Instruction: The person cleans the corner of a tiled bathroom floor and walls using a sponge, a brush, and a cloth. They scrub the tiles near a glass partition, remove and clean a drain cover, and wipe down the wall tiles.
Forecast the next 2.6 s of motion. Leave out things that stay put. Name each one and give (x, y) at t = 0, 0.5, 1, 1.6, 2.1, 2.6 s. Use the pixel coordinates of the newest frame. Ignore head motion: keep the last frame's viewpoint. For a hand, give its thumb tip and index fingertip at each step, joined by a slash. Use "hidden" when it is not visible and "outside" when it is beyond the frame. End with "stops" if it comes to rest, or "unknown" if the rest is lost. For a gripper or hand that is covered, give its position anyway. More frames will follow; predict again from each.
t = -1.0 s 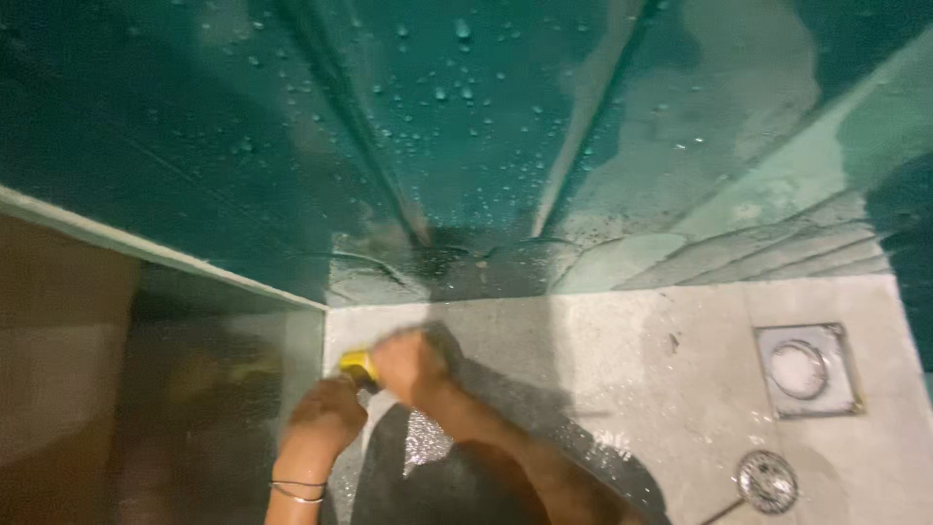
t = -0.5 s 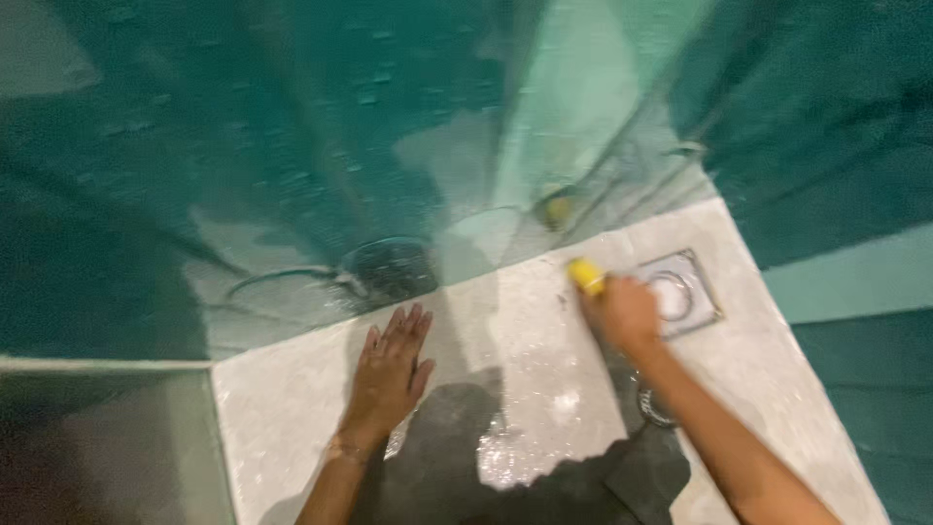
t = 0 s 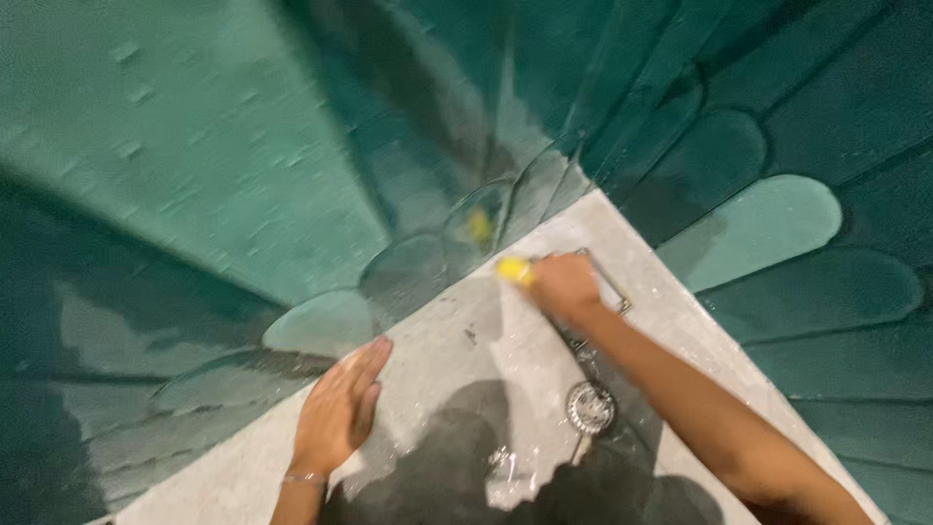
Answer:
yellow sponge: (515, 270) (511, 287) outside (694, 258) (568, 264) (496, 335)
left hand: (376, 386)/(382, 345) (311, 410)/(308, 373) (531, 339)/(536, 284) (624, 358)/(629, 293) (582, 338)/(557, 259) (538, 388)/(520, 296)
right hand: (504, 290)/(531, 287) (525, 307)/(533, 307) outside (674, 264)/(692, 286) (578, 269)/(601, 276) (491, 343)/(503, 348)

